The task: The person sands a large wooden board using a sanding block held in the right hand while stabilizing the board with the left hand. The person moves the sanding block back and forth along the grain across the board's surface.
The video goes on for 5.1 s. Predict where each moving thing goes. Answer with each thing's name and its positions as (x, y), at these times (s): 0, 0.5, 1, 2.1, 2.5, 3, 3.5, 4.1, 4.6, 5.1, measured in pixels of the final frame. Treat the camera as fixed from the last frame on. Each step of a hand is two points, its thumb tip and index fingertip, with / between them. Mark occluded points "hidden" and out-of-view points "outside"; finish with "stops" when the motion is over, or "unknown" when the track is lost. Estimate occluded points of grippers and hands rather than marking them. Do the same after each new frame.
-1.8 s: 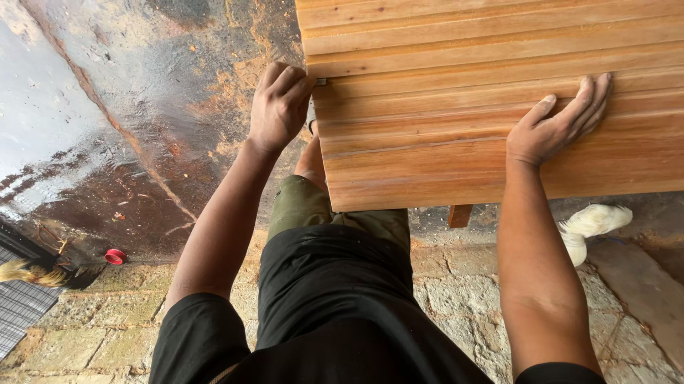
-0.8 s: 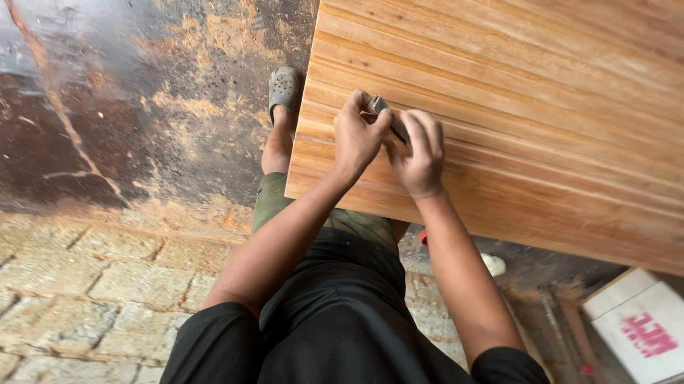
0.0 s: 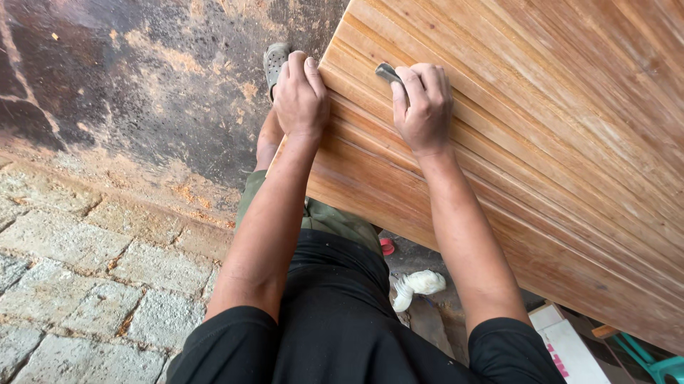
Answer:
small dark folded sandpaper block: (389, 74) (433, 109) (393, 83) (360, 57) (359, 56) (385, 74) (387, 75) (340, 46) (373, 107) (373, 109)
left hand: (309, 58)/(307, 60) (313, 66)/(311, 64) (320, 68)/(318, 67) (319, 68)/(317, 68) (319, 68)/(318, 72) (318, 67)/(316, 67) (320, 68)/(319, 68) (321, 70)/(319, 71) (362, 100)/(355, 103) (366, 102)/(353, 110)
right hand: (396, 81)/(399, 70) (433, 108)/(431, 107) (388, 74)/(386, 75) (369, 61)/(368, 61) (369, 66)/(367, 61) (382, 67)/(380, 64) (377, 62)/(375, 64) (353, 52)/(352, 54) (374, 92)/(366, 92) (372, 102)/(369, 99)

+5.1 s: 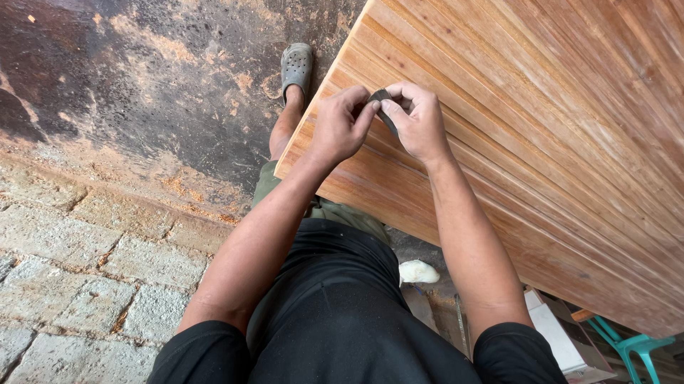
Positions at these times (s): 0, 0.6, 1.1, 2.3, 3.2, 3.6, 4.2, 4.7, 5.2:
small dark folded sandpaper block: (384, 109) (397, 73) (392, 72) (352, 51) (375, 61) (377, 62) (427, 98) (449, 118) (447, 111)
left hand: (378, 103)/(364, 110) (322, 57)/(321, 60) (326, 58)/(324, 61) (332, 59)/(328, 61) (332, 59)/(329, 57) (327, 57)/(325, 62) (327, 61)/(323, 64) (323, 60)/(322, 60) (313, 54)/(309, 48)
right hand: (382, 102)/(379, 99) (410, 74)/(412, 77) (389, 58)/(389, 67) (367, 60)/(368, 62) (377, 60)/(375, 56) (384, 68)/(382, 64) (424, 83)/(423, 85) (452, 121)/(449, 119) (454, 108)/(454, 109)

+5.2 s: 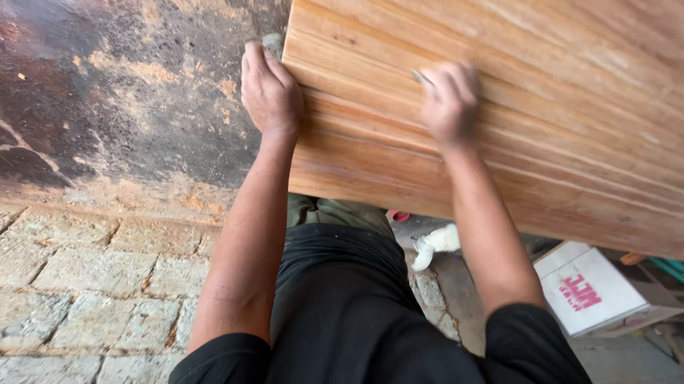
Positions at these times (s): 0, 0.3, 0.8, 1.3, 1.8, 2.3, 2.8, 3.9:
small dark folded sandpaper block: (422, 78) (378, 63) (365, 61) (363, 60) (331, 48) (407, 77) (459, 95) (601, 202)
left hand: (265, 50)/(261, 45) (266, 49)/(266, 53) (266, 50)/(267, 56) (266, 51)/(266, 52) (260, 50)/(262, 55) (261, 49)/(264, 58) (259, 47)/(262, 53) (268, 30)/(265, 24)
right hand: (429, 72)/(430, 74) (391, 62)/(389, 66) (377, 65)/(378, 69) (374, 61)/(372, 63) (337, 44)/(336, 49) (410, 72)/(405, 71) (465, 84)/(457, 88) (602, 207)/(634, 199)

